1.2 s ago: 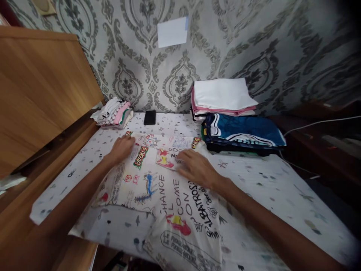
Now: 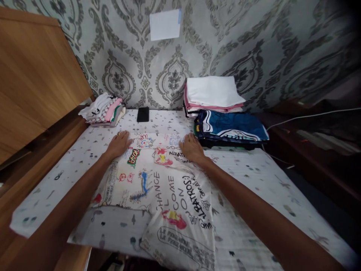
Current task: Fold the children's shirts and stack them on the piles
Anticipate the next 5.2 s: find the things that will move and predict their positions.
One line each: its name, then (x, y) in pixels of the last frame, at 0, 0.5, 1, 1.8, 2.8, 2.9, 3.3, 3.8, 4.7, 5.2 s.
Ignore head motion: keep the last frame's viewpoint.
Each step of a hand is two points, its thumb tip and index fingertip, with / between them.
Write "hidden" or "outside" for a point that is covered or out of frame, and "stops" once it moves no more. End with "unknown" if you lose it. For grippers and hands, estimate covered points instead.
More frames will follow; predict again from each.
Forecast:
white shirt with colorful doodles and lettering: (157, 175) (156, 176) (158, 179) (159, 178) (158, 176) (158, 176) (157, 177) (156, 176) (157, 186) (152, 177)
left hand: (130, 140)/(129, 134) (130, 140)/(130, 133) (169, 161)/(171, 161) (158, 159)/(167, 157) (153, 154)/(155, 150) (160, 150)/(162, 143) (170, 151)/(165, 140) (126, 139)/(120, 132) (95, 207)/(103, 201) (104, 175)/(103, 175)
right hand: (180, 142)/(186, 136) (171, 148)/(173, 140) (175, 149)/(170, 145) (189, 161)/(180, 156) (176, 152)/(177, 144) (176, 147)/(177, 140) (174, 141)/(184, 134) (174, 142)/(184, 135) (216, 256)/(199, 251) (201, 195)/(199, 197)

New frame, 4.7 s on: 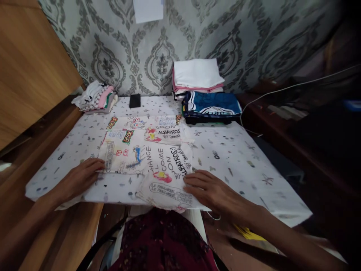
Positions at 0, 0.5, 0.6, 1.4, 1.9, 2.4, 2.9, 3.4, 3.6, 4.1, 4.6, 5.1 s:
white shirt with colorful doodles and lettering: (148, 154) (143, 144) (145, 134) (149, 132) (153, 132) (154, 132) (153, 133) (153, 132) (153, 132) (151, 132) (148, 134) (146, 133)
left hand: (99, 173)/(105, 170) (103, 146)/(103, 149) (107, 138)/(105, 140) (149, 132)/(151, 129) (168, 115)/(168, 116) (172, 114)/(170, 117) (155, 120)/(153, 120) (172, 124)/(174, 120) (173, 126)/(174, 120) (172, 126)/(174, 119) (137, 139)/(135, 129) (110, 132)/(108, 132)
right hand: (193, 193)/(181, 192) (181, 152)/(180, 154) (177, 130)/(181, 131) (184, 132)/(184, 126) (191, 142)/(187, 135) (192, 143)/(188, 136) (192, 142)/(187, 137) (196, 136)/(190, 135) (195, 137)/(191, 134) (191, 142)/(185, 138) (159, 125)/(162, 120) (159, 126)/(162, 121)

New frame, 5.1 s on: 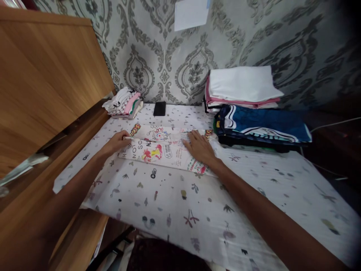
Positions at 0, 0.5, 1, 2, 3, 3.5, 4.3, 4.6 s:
left hand: (132, 141)/(129, 140) (130, 141)/(130, 139) (139, 149)/(143, 149) (127, 144)/(131, 138) (129, 141)/(131, 139) (137, 156)/(136, 145) (139, 127)/(137, 125) (142, 122)/(141, 119)
right hand: (184, 140)/(187, 134) (183, 140)/(187, 134) (184, 141)/(187, 134) (153, 160)/(150, 150) (152, 160)/(149, 150) (149, 158)/(146, 152) (124, 152)/(121, 151) (135, 148)/(129, 146)

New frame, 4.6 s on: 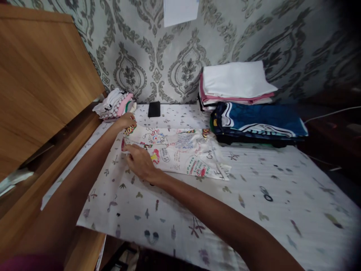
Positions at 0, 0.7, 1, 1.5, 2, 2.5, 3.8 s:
white shirt with colorful doodles and lettering: (169, 151) (184, 152) stops
left hand: (136, 125)/(135, 122) (178, 123)/(173, 125) (166, 131)/(168, 130) (166, 154)/(168, 153) (163, 169)/(167, 159) (160, 163)/(162, 161) (167, 137)/(166, 131)
right hand: (130, 155)/(124, 154) (175, 158)/(179, 158) (178, 159)/(179, 153) (176, 144)/(177, 149) (180, 145)/(178, 146) (177, 142)/(178, 142) (176, 135)/(172, 133)

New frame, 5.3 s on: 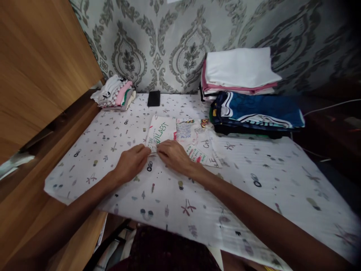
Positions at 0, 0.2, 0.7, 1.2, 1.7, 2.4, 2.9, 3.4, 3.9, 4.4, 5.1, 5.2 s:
white shirt with colorful doodles and lettering: (180, 140) (180, 140) (179, 140) (178, 141) (180, 139) (178, 141) (179, 141) (179, 142) (165, 142) (150, 146) (177, 142) (179, 147)
left hand: (145, 155)/(150, 154) (144, 162)/(154, 155) (141, 162)/(148, 156) (133, 165)/(136, 163) (145, 135)/(147, 137) (162, 113)/(162, 116) (151, 111)/(150, 114) (155, 143)/(149, 148) (140, 153)/(137, 153) (133, 155)/(128, 161) (155, 168)/(164, 163) (160, 170)/(169, 168)
right hand: (158, 151)/(157, 155) (159, 151)/(156, 153) (159, 148)/(158, 153) (159, 150)/(159, 157) (159, 131)/(162, 123) (159, 134)/(166, 123) (160, 132)/(166, 124) (168, 121)/(162, 118) (157, 121)/(155, 117) (139, 125)/(139, 120) (179, 115)/(181, 112) (184, 120)/(186, 117)

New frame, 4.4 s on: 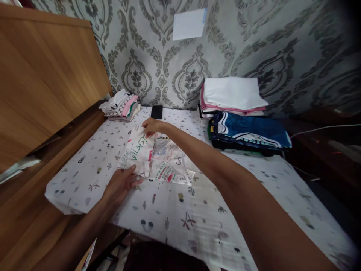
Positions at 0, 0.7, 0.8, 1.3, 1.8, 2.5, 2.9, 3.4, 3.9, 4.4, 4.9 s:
white shirt with colorful doodles and lettering: (153, 157) (179, 155) (180, 159) (180, 159) (181, 159) (182, 161) (180, 160) (179, 160) (165, 166) (163, 168) (159, 170)
left hand: (138, 164)/(133, 169) (158, 178)/(166, 174) (162, 181)/(170, 179) (168, 182)/(173, 182) (177, 165)/(179, 161) (187, 192)/(194, 182) (168, 171)/(167, 163) (172, 169)/(162, 162) (149, 162)/(144, 159) (171, 172)/(165, 153) (161, 183)/(147, 159)
right hand: (144, 136)/(144, 132) (182, 129)/(183, 127) (186, 134)/(187, 132) (180, 137)/(181, 133) (183, 135)/(175, 136) (177, 132)/(171, 131) (191, 139)/(190, 138) (184, 139)/(183, 133) (187, 151)/(187, 153) (172, 150)/(167, 145) (171, 147)/(170, 141)

